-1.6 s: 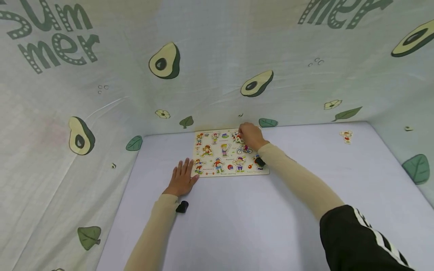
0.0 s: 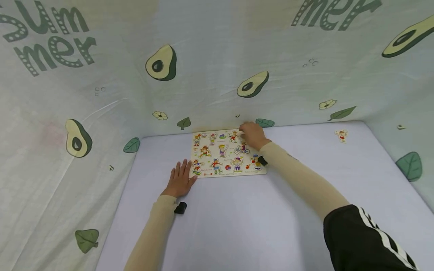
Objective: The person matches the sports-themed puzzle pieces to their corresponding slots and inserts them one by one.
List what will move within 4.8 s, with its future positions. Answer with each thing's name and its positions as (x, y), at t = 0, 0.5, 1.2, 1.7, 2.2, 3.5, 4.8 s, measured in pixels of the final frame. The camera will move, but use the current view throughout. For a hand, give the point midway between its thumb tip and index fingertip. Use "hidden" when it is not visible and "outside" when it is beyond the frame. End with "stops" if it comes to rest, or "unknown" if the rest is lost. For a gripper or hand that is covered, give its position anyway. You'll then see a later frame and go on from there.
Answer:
puzzle piece of child in red shorts: (342, 136) (342, 136) (342, 136) (343, 136) (343, 136) (294, 135) (251, 135)
right hand: (242, 134) (273, 133) (319, 136) (342, 137) (350, 136) (299, 134) (253, 134)

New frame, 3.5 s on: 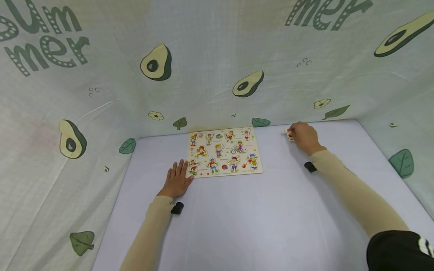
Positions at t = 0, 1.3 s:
puzzle piece of child in red shorts: (290, 134) (247, 135)
right hand: (294, 133) (249, 133)

